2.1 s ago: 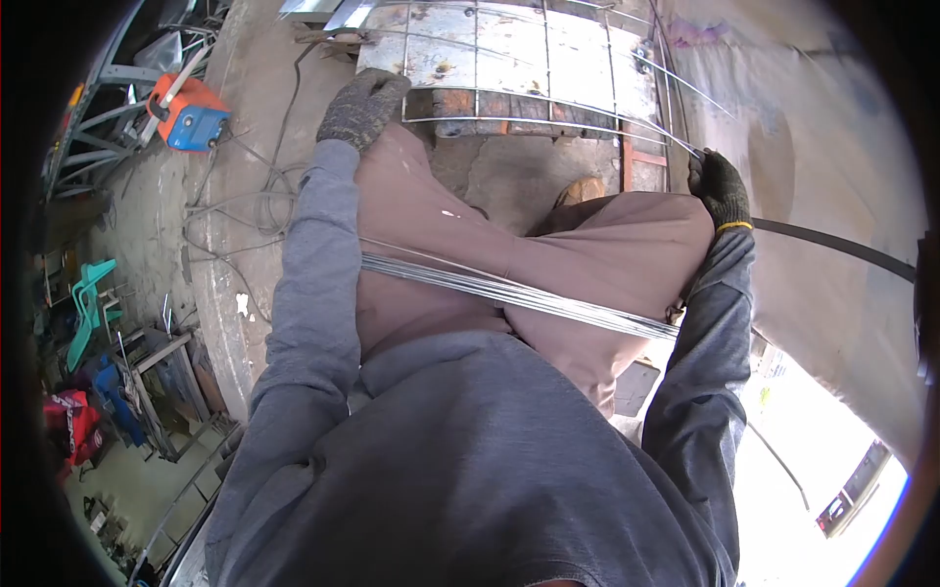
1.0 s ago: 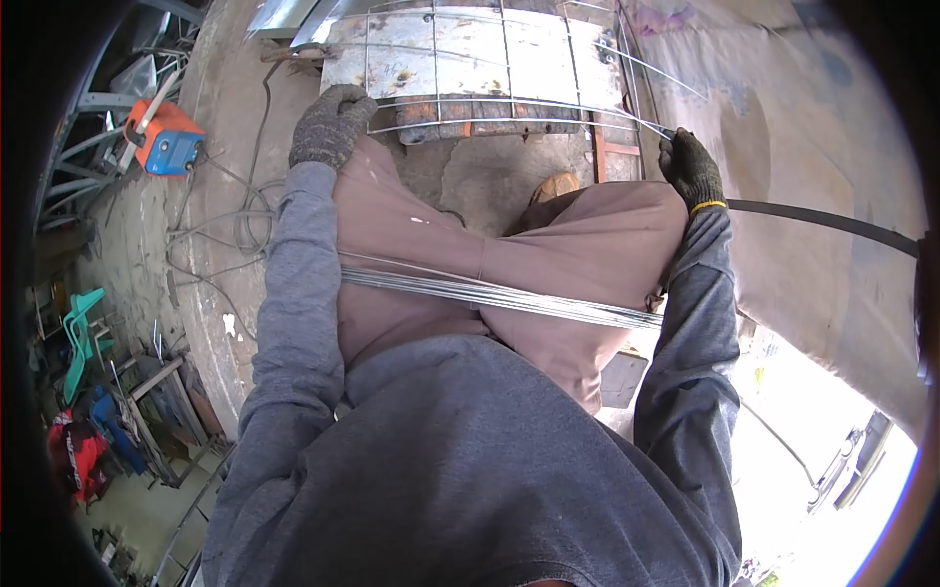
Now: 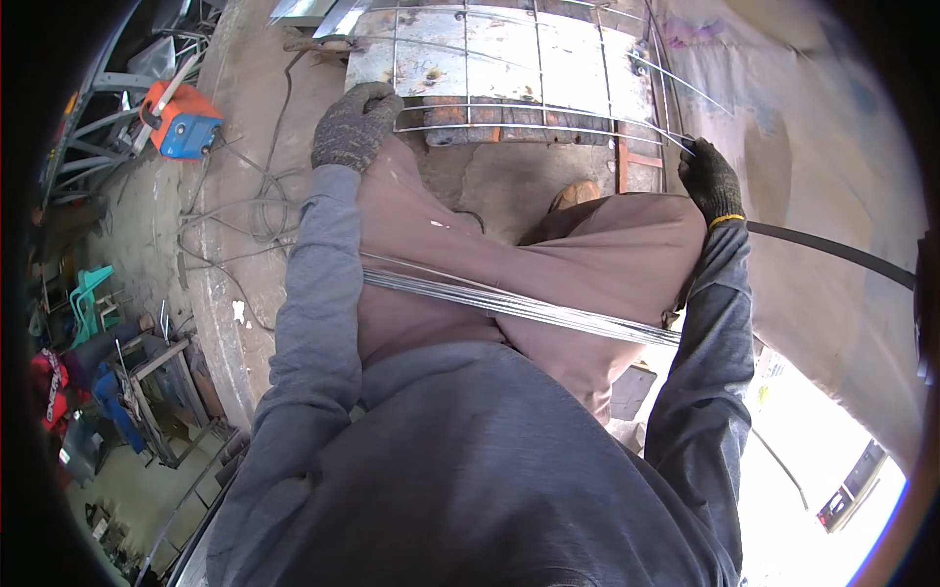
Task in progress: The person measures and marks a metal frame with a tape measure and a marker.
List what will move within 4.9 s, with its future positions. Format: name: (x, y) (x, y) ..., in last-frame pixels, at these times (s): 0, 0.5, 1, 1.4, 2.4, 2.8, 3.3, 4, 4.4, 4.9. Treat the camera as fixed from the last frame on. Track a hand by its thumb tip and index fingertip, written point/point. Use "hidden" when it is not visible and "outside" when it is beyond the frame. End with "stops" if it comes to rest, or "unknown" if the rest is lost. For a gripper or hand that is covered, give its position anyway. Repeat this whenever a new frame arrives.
left hand: (398, 104)/(385, 92) (390, 106)/(383, 91) (380, 111)/(383, 89) stops
right hand: (684, 157)/(683, 148) (697, 141)/(688, 141) (690, 145)/(679, 140) (687, 143)/(677, 142) (686, 135)/(673, 137) (690, 138)/(680, 139) (691, 125)/(692, 124) (671, 130)/(669, 119) stops

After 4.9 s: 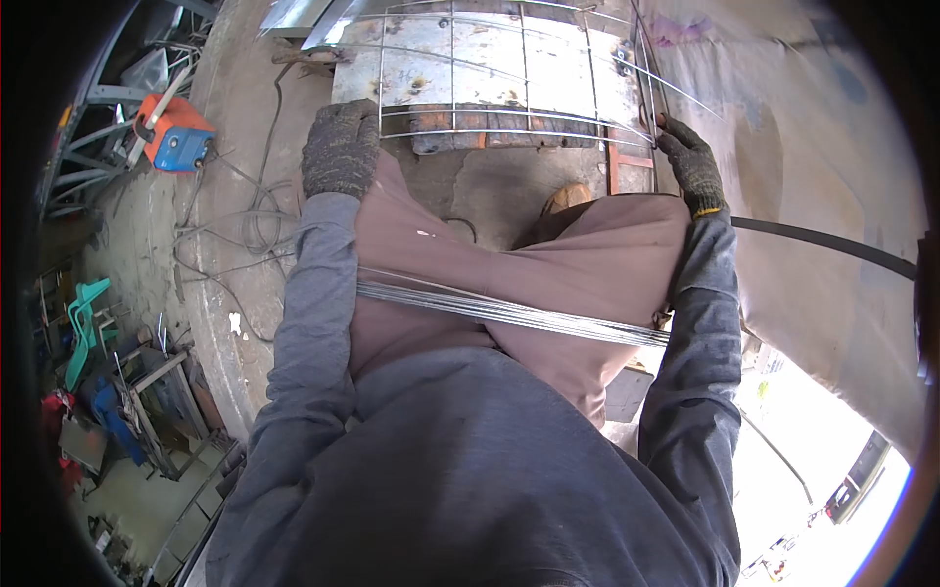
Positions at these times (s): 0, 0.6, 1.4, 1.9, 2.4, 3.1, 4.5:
single thin metal rod: (521, 113) (519, 115) (500, 110) (499, 112) (512, 126) (522, 121) (517, 119)
left hand: (370, 121)/(367, 108) (366, 127)/(364, 114) (384, 150)/(369, 110) (388, 150)/(362, 112) (373, 157)/(354, 120) (380, 146)/(365, 113) (383, 146)/(363, 113)

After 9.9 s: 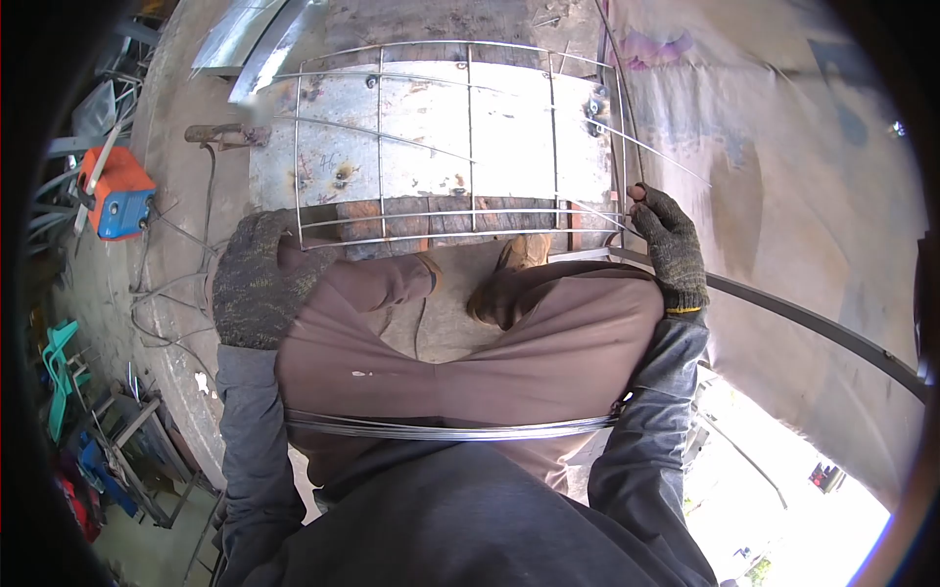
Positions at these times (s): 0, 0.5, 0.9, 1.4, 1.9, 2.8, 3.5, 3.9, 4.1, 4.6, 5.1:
welded wire grid frame: (466, 139) (451, 144) (442, 151) (444, 154) (446, 153) (474, 149) (469, 150) (465, 149) (470, 148) (470, 151) (461, 140)
single thin metal rod: (467, 211) (459, 217) (477, 223) (505, 225) (472, 222) (440, 204) (445, 194) (435, 192) (433, 186) (435, 190) (418, 186)
left hand: (311, 255)/(287, 217) (314, 260)/(277, 221) (317, 261)/(272, 218) (316, 260)/(263, 213) (324, 262)/(283, 214) (243, 210)/(228, 192) (205, 203)/(203, 193) (190, 205)/(192, 211) (191, 206)/(191, 213) (196, 210)/(195, 205) (219, 208)/(217, 201)
right hand: (637, 209)/(634, 192) (553, 198)/(552, 177) (589, 179)/(580, 160) (669, 206)/(665, 185) (637, 203)/(630, 187) (549, 199)/(542, 173) (652, 195)/(650, 187) (641, 193)/(637, 185) (626, 192)/(628, 183) stops

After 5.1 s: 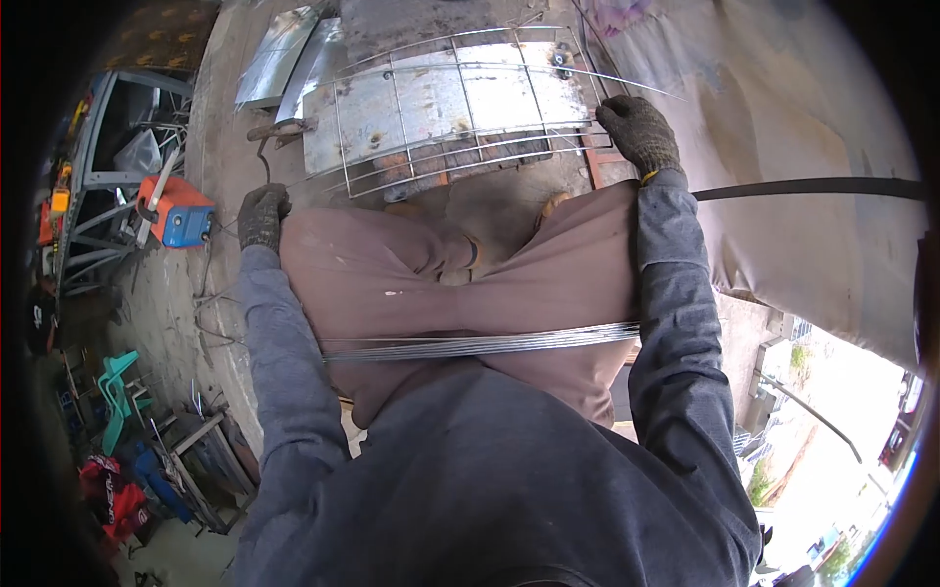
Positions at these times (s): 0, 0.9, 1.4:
right hand: (600, 112)/(608, 108) (600, 112)/(610, 107) (574, 75)/(556, 57)

